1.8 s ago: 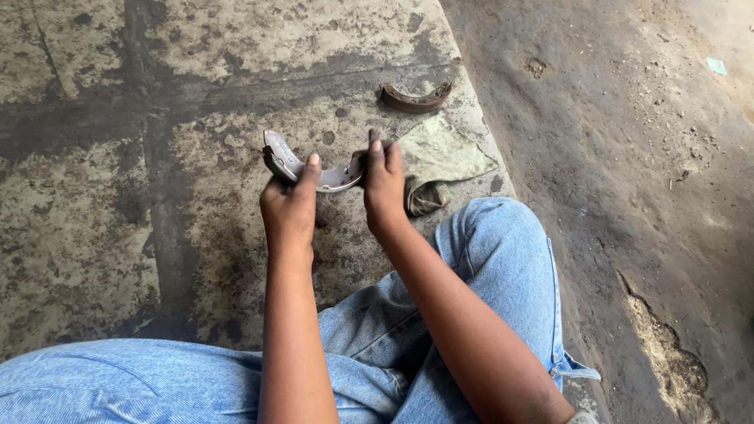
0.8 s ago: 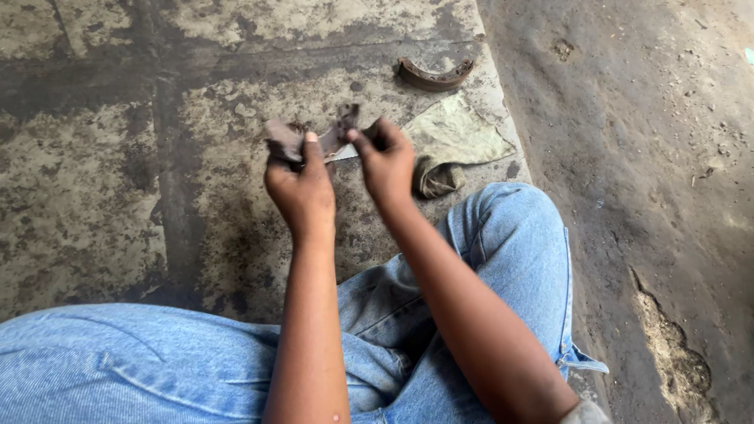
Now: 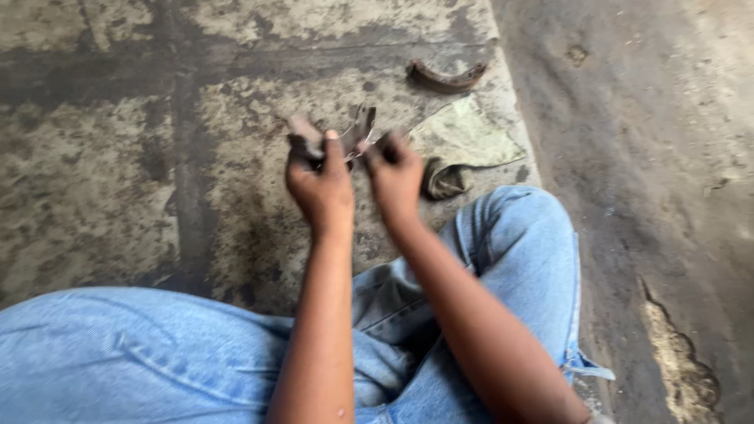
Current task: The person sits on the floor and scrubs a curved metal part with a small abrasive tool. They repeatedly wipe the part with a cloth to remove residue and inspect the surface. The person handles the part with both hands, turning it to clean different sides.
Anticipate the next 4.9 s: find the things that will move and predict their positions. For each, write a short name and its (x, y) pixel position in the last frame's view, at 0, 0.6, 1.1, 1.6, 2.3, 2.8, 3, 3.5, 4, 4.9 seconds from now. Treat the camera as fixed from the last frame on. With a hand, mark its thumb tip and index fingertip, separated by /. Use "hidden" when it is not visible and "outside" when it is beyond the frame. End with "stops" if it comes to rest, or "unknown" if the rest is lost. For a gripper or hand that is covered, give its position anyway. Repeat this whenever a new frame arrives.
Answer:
curved grey metal brake shoe: (338, 147) (343, 146) (343, 145) (305, 148) (339, 155) (336, 152) (337, 158) (342, 170) (357, 189) (363, 166)
left hand: (330, 135)/(327, 137) (331, 138)/(325, 134) (329, 133)/(327, 128) (282, 136)/(283, 133) (301, 136)/(314, 135) (291, 133)/(306, 129) (291, 130)/(296, 125) (312, 150)/(288, 135) (317, 152)/(288, 143) (349, 154)/(319, 153)
right hand: (362, 145)/(379, 155) (368, 142)/(382, 164) (371, 149)/(377, 168) (367, 198)/(357, 172) (367, 165)/(367, 155) (408, 118)/(386, 133) (394, 126)/(385, 138) (398, 139)/(391, 151) (424, 156)/(415, 176) (419, 135)/(409, 156)

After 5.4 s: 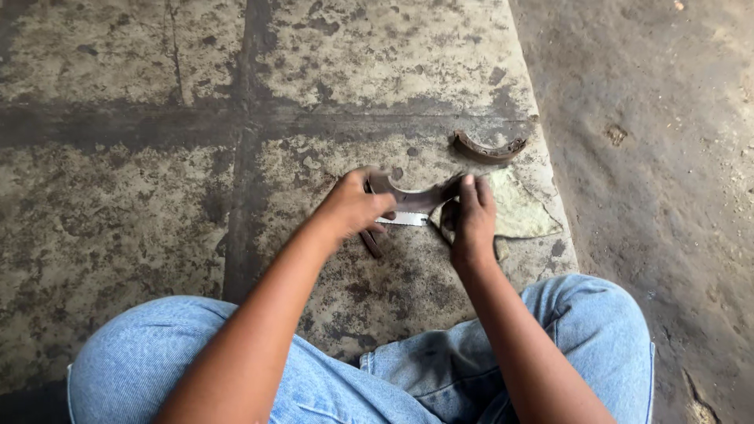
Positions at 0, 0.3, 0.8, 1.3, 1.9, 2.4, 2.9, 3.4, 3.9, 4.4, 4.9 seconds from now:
curved grey metal brake shoe: (415, 199) (425, 208) (385, 194) (410, 193) (404, 204) (409, 201) (405, 195) (397, 169) (398, 180) (406, 220) (375, 240)
small folded sandpaper piece: hidden hidden (425, 199) (422, 193) (407, 214) (408, 218) (404, 216) (521, 168) (461, 181) (466, 179) (419, 210)
left hand: (399, 196)/(386, 184) (397, 170)/(407, 196) (379, 193)/(386, 217) (400, 197)/(414, 214) (393, 191)/(406, 208) (398, 194)/(414, 207) (394, 187)/(407, 202) (387, 172)/(397, 161) (408, 196)/(404, 170) (410, 241)/(397, 209) (363, 265)/(367, 232)
right hand: (469, 179)/(459, 184) (470, 173)/(455, 169) (427, 203)/(429, 189) (423, 199)/(430, 214) (416, 215)/(420, 247) (418, 215)/(419, 243) (418, 213)/(416, 244) (517, 174)/(497, 203) (459, 189)/(455, 189) (472, 180)/(461, 197) (423, 212)/(416, 226)

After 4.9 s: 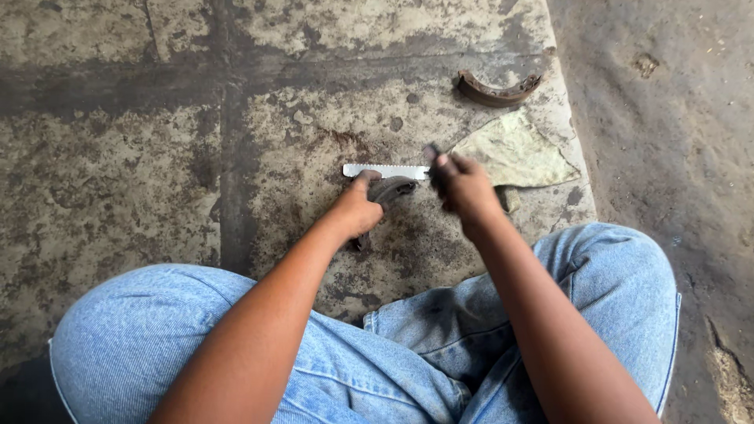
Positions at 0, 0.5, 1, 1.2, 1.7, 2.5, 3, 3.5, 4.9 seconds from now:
curved grey metal brake shoe: (386, 190) (386, 185) (394, 184) (394, 182) (400, 181) (401, 158) (398, 174) (400, 159) (417, 164)
small folded sandpaper piece: (434, 154) (394, 175) (402, 170) (393, 170) (417, 165) (424, 115) (401, 142) (448, 126) (437, 135)
left hand: (374, 216)/(377, 181) (384, 200)/(373, 181) (392, 193)/(380, 177) (393, 189)/(382, 178) (417, 187)/(401, 165) (382, 155)/(401, 174) (381, 151)/(398, 162) (381, 151)/(401, 171) (397, 153)/(415, 177)
right hand: (438, 157)/(430, 172) (398, 172)/(397, 196) (402, 170)/(406, 192) (399, 167)/(404, 195) (424, 165)/(418, 178) (428, 121)/(422, 153) (407, 143)/(422, 181) (458, 122)/(451, 164) (445, 136)/(438, 167)

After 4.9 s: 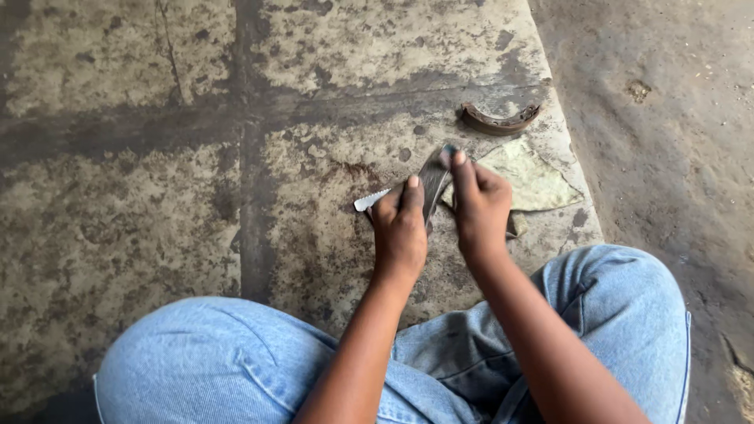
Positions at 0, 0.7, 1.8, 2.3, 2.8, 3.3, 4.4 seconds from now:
curved grey metal brake shoe: (430, 185) (415, 192) (414, 186) (419, 179) (421, 189) (435, 189) (442, 190)
small folded sandpaper piece: (449, 155) (419, 169) (422, 162) (417, 171) (423, 179) (453, 163) (454, 167)
left hand: (411, 175)/(428, 198) (402, 175)/(421, 195) (399, 174)/(413, 195) (406, 171)/(418, 192) (401, 176)/(417, 201) (422, 179)/(436, 195) (430, 179)/(442, 195)
right hand: (457, 157)/(450, 187) (436, 160)/(440, 196) (441, 155)/(439, 190) (430, 173)/(424, 200) (439, 172)/(439, 207) (457, 165)/(446, 190) (472, 169)/(465, 201)

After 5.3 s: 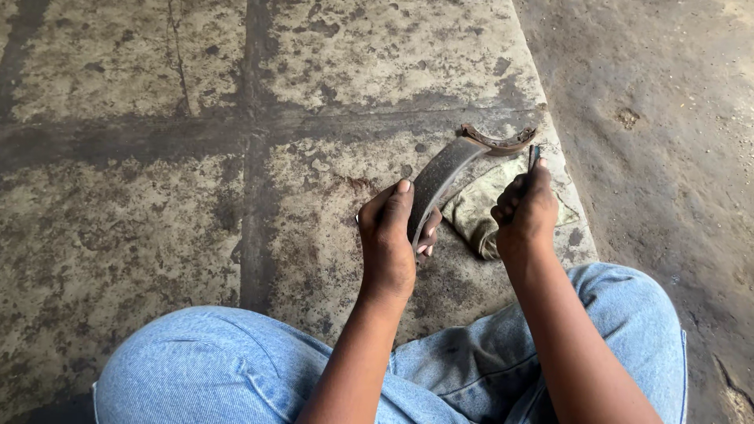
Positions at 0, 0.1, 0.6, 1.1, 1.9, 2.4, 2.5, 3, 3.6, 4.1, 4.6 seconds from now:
curved grey metal brake shoe: (434, 180) (432, 178) (435, 184) (437, 184) (418, 188) (427, 195) (417, 192) (426, 183) (425, 196) (426, 198) (435, 203)
small folded sandpaper piece: (534, 157) (533, 157) (530, 155) (496, 149) (422, 196) (452, 155) (428, 183) (426, 190) (432, 194) (430, 198) (444, 184)
left hand: (402, 179)/(429, 208) (398, 179)/(427, 203) (406, 181)/(430, 212) (409, 184)/(431, 210) (397, 184)/(416, 207) (400, 195)/(422, 219) (397, 187)/(419, 213) (404, 184)/(424, 213) (409, 192)/(426, 216) (412, 192)/(430, 223) (419, 194)/(427, 205)
right hand: (543, 161)/(525, 188) (544, 161)/(523, 186) (540, 160)/(520, 186) (502, 149)/(486, 174) (427, 192)/(454, 215) (462, 148)/(475, 183) (439, 182)/(460, 213) (434, 188)/(461, 217) (439, 188)/(461, 219) (440, 192)/(461, 225) (454, 185)/(462, 214)

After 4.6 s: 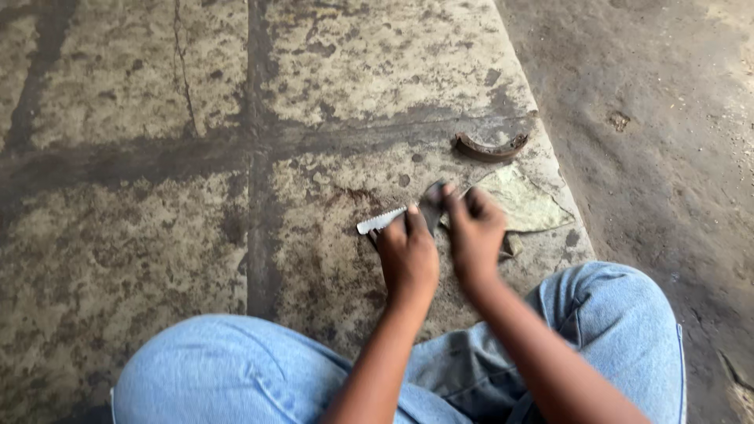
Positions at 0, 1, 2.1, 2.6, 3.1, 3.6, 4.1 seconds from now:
curved grey metal brake shoe: (430, 210) (433, 209) (428, 216) (422, 224) (421, 202) (422, 192) (421, 189)
small folded sandpaper piece: (439, 191) (447, 183) (432, 207) (431, 204) (517, 169) (498, 164) (496, 162)
left hand: (414, 202)/(423, 212) (413, 203)/(426, 217) (414, 207)/(425, 225) (409, 211)/(422, 235) (395, 202)/(419, 227) (397, 191)/(418, 216) (396, 188)/(423, 209)
right hand: (449, 192)/(457, 219) (456, 180)/(469, 215) (445, 207)/(456, 236) (444, 206)/(445, 235) (527, 170)/(519, 185) (510, 160)/(504, 182) (507, 159)/(502, 183)

